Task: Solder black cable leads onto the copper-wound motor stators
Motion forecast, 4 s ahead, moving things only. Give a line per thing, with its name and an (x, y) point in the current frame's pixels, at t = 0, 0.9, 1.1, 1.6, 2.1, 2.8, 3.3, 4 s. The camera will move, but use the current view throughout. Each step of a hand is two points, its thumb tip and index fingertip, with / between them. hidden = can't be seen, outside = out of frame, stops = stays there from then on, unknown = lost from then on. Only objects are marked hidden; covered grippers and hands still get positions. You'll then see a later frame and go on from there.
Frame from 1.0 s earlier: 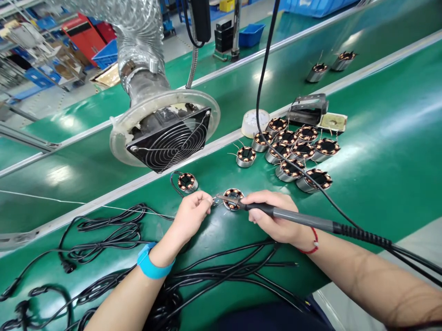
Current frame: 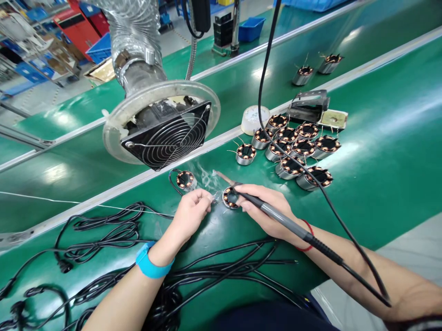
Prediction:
grey soldering iron: (275, 213) (241, 204) (238, 210) (240, 205) (237, 204) (290, 253) (290, 252) (283, 249)
bundled black power cable: (107, 232) (97, 242) (95, 245) (94, 246) (97, 243) (103, 240) (111, 238) (111, 239)
thin silver solder wire: (90, 204) (76, 206) (75, 206) (73, 193) (76, 186) (87, 191) (102, 193) (105, 196)
left hand: (213, 198)/(209, 205) (211, 198)/(210, 203) (210, 200)/(210, 200) (214, 205)/(218, 209) (210, 204)/(212, 209) (208, 207)/(210, 212) stops
right hand: (243, 201)/(234, 190) (226, 201)/(219, 185) (223, 202)/(212, 192) (224, 201)/(216, 188) (222, 198)/(213, 187) (250, 229)/(247, 222) (249, 230)/(247, 225) (245, 227)/(242, 218)

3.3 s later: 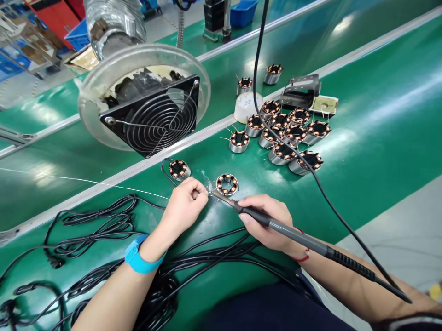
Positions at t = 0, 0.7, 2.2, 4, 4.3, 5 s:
grey soldering iron: (282, 228) (274, 226) (224, 204) hidden (228, 205) (287, 247)
copper-wound motor stator: (227, 186) (227, 186) (210, 190) hidden (214, 189) (225, 185)
bundled black power cable: (100, 227) (99, 228) (75, 240) hidden (61, 248) (98, 229)
thin silver solder wire: (86, 181) (90, 183) (92, 188) hidden (81, 179) (83, 185)
right hand: (242, 212)/(240, 207) (239, 209)/(235, 200) (204, 201)/(200, 178) unknown

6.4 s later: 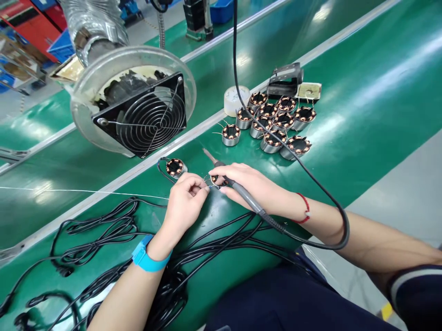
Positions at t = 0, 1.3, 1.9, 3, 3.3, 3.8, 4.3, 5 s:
grey soldering iron: (242, 192) (236, 187) (230, 184) (232, 185) (232, 185) (230, 190) (252, 180) (243, 180)
copper-wound motor stator: (218, 180) (220, 182) (220, 184) (228, 193) (226, 195) (217, 193) (178, 186) hidden
copper-wound motor stator: (176, 169) (176, 169) (176, 169) (176, 169) (176, 169) (176, 169) (169, 169) (120, 158)
bundled black power cable: (102, 231) (105, 227) (103, 228) (104, 229) (102, 230) (101, 234) (78, 243) (78, 243)
thin silver solder wire: (86, 191) (86, 210) (79, 204) (77, 202) (66, 203) (54, 211) (72, 213) (65, 193)
left hand: (207, 188)/(206, 192) (206, 183)/(200, 187) (203, 181)/(196, 187) (209, 186)/(201, 193) (207, 184)/(201, 192) (217, 193)/(214, 202) (176, 176)/(171, 167) unknown
right hand: (222, 187)/(208, 175) (223, 187)/(209, 171) (213, 179)/(204, 165) (214, 183)/(203, 168) (212, 183)/(202, 167) (215, 184)/(204, 174) (229, 172)/(220, 157) (228, 181)/(217, 168)

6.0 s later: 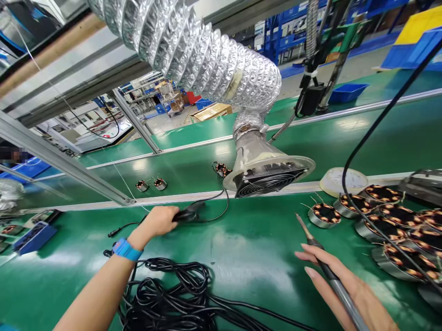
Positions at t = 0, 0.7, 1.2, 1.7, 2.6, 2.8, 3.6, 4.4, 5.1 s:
grey soldering iron: (338, 290) (336, 279) (324, 289) (354, 316) (376, 307) (378, 311) outside (324, 287) (305, 277)
copper-wound motor stator: (324, 215) (324, 215) (324, 215) (324, 215) (324, 215) (324, 215) (324, 215) (283, 260) (285, 261)
bundled black power cable: (181, 216) (175, 158) (166, 185) stops
bundled black power cable: hidden hidden hidden (171, 278) (153, 250) (178, 242) (189, 240) (188, 241) (205, 244)
thin silver solder wire: (126, 184) (126, 184) (172, 196) (143, 225) (101, 209) (101, 209) (188, 217) (183, 205) (203, 217)
left hand: (174, 218)/(176, 213) (173, 167)/(170, 173) (264, 274)/(254, 278) (198, 249)/(203, 248) (131, 260)/(140, 237) (177, 255)/(186, 232) (267, 294)/(263, 293) (269, 247)/(258, 249) (287, 260)/(271, 264)
right hand: (308, 265)/(302, 245) (309, 267)/(302, 244) (298, 273)/(291, 248) (313, 280)/(305, 259) (331, 271)/(327, 248) (331, 269)/(328, 248) (400, 289)/(382, 262) (304, 271)/(289, 255) (288, 275)/(284, 252)

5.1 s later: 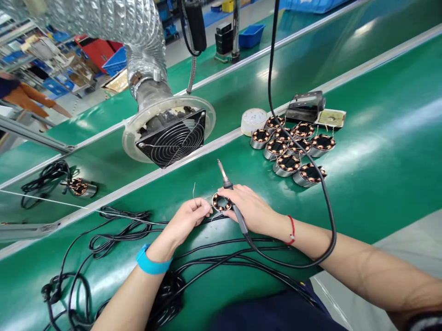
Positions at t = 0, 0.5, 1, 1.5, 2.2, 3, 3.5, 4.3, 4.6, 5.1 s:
grey soldering iron: (235, 207) (238, 200) (250, 193) (254, 201) (250, 208) (245, 202) (246, 202) (262, 213) (261, 211) (261, 209)
copper-wound motor stator: (222, 202) (225, 197) (228, 191) (227, 191) (227, 191) (227, 191) (223, 192) (220, 189) stops
bundled black power cable: (123, 232) (121, 231) (123, 233) (125, 233) (124, 232) (118, 231) (122, 227) (128, 218) stops
thin silver solder wire: (90, 209) (88, 203) (123, 176) (101, 192) (107, 186) (89, 192) (94, 192) (118, 183) (121, 184) (124, 184)
left hand: (215, 202)/(210, 211) (218, 209)/(216, 214) (218, 218)/(220, 218) (212, 212)/(214, 218) (215, 208)/(224, 220) (218, 214)/(215, 218) (209, 196)/(208, 200) (205, 194)/(208, 199) stops
right hand: (225, 211)/(218, 196) (227, 205)/(221, 191) (237, 194)/(230, 177) (236, 205)/(232, 187) (231, 210)/(229, 192) (231, 203)/(225, 186) (233, 196)/(222, 182) (234, 209)/(227, 204) (235, 208)/(227, 202) (235, 207)/(227, 201)

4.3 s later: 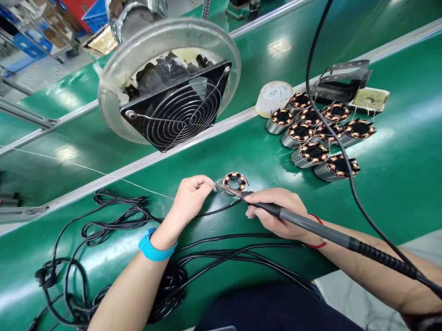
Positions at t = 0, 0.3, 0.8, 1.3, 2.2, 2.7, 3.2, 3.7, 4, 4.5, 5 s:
grey soldering iron: (294, 218) (294, 216) (293, 213) (295, 210) (282, 210) (260, 203) (245, 200) (269, 210) (307, 245) (305, 242) (303, 240)
copper-wound motor stator: (235, 183) (235, 183) (235, 183) (235, 183) (232, 184) (233, 185) (227, 187) (233, 186) stops
bundled black power cable: (116, 216) (117, 216) (119, 215) (119, 215) (116, 217) (113, 224) (103, 235) (110, 230) (115, 228) (120, 225) (120, 226)
thin silver solder wire: (97, 172) (101, 173) (103, 173) (104, 174) (102, 175) (92, 178) (83, 177) (87, 187) (92, 188) (103, 191) (103, 192)
left hand: (212, 185)/(215, 191) (213, 185)/(214, 191) (213, 185)/(214, 191) (213, 185)/(214, 191) (213, 185)/(215, 190) (210, 185)/(212, 185) (216, 191)/(216, 193) (215, 196)/(216, 202) (219, 196)/(217, 200) stops
right hand: (253, 209)/(245, 203) (254, 208)/(245, 200) (254, 205)/(244, 198) (255, 202)/(248, 194) (249, 198)/(242, 184) (237, 193)/(226, 183) (224, 191)/(218, 177) (244, 194)/(231, 182) (262, 221)/(257, 211) (259, 223)/(255, 215) (258, 220)/(253, 210)

